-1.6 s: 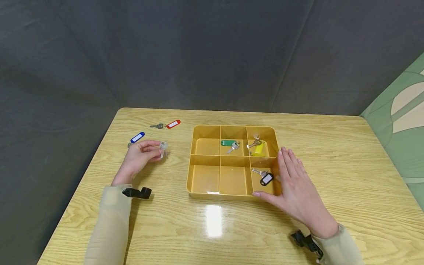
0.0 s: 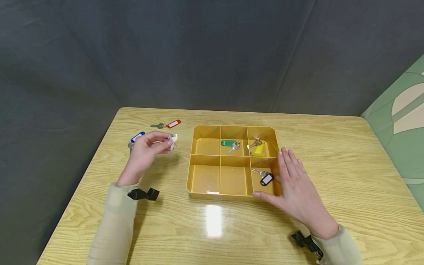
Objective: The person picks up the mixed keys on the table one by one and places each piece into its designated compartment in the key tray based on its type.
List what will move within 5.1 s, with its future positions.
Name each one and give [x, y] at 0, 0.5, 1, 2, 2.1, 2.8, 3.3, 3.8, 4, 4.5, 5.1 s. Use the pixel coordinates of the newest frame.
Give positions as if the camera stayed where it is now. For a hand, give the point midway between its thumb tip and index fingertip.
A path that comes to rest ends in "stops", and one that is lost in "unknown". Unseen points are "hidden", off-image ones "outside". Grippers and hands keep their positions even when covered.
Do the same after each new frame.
key with purple tag: [173, 141] [178, 142] [184, 143] [199, 147] [201, 147] [210, 151] [216, 153] [221, 157] [223, 159] [230, 165] [236, 171]
left hand: [177, 140] [182, 141] [187, 141] [204, 147] [205, 147] [213, 151] [218, 153] [224, 157] [227, 159] [233, 165] [239, 171]

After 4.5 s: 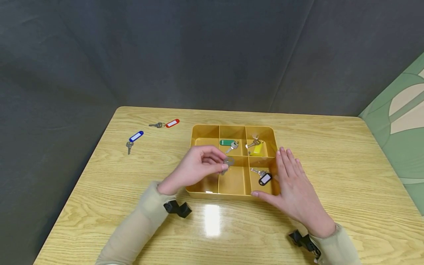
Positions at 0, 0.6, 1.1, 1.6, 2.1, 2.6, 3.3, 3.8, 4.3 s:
key with purple tag: [229, 164] [235, 170] [236, 171] [235, 185] stops
left hand: [232, 165] [238, 171] [240, 171] [238, 169] [235, 166] [230, 161] [221, 156] [213, 151] [202, 144]

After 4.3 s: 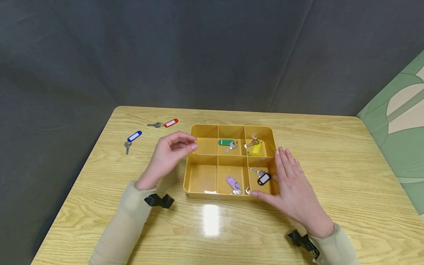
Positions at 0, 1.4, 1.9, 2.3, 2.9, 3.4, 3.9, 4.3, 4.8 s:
left hand: [201, 144] [168, 129] [162, 124] [161, 121] [160, 123] [160, 125] [160, 121] stops

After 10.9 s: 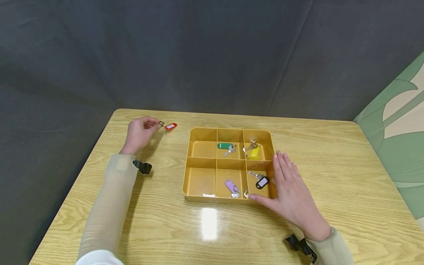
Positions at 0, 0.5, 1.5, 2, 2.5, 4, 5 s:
key with red tag: [166, 126] [167, 124] [174, 123] [178, 123] [182, 123] [193, 124] [202, 131]
left hand: [164, 124] [168, 121] [174, 119] [178, 118] [182, 118] [193, 120] [203, 125]

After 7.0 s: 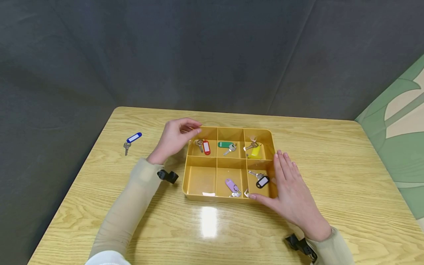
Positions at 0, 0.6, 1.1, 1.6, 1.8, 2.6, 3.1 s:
left hand: [206, 128] [202, 125] [199, 125] [194, 125] [192, 125] [184, 128] [174, 130]

